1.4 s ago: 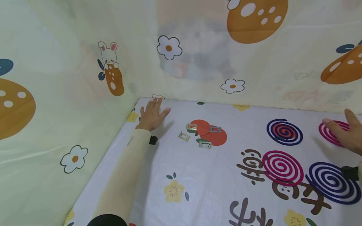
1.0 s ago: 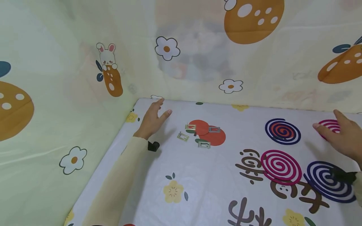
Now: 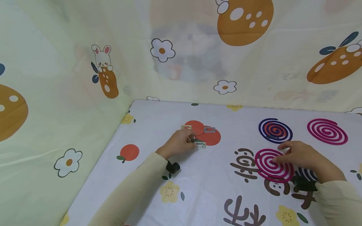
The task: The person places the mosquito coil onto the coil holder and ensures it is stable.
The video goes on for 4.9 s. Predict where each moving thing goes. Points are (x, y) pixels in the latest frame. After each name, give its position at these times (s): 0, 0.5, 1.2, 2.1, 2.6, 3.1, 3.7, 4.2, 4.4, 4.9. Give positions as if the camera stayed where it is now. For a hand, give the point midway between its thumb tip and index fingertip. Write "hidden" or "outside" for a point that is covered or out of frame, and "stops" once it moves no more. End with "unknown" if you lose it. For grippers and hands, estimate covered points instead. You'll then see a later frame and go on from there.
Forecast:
pink spiral mosquito coil: (274, 165) (273, 166) (268, 167) (256, 164) (254, 163) (251, 165) (249, 162) stops
small metal coil holder: (201, 144) (201, 145) (209, 154) (217, 161) (217, 161) (221, 161) stops
left hand: (202, 141) (204, 144) (212, 152) (219, 159) (215, 162) (216, 166) (217, 169) stops
right hand: (280, 153) (280, 158) (275, 156) (262, 152) (259, 152) (256, 153) (255, 151) stops

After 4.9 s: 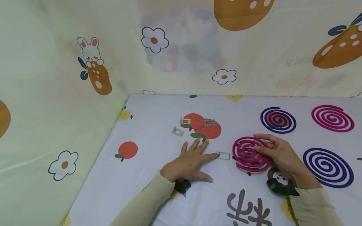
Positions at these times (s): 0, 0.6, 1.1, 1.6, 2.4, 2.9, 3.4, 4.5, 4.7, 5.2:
pink spiral mosquito coil: (252, 153) (242, 153) (234, 152) (231, 152) (227, 153) stops
right hand: (256, 141) (249, 143) (239, 139) (237, 140) (233, 140) stops

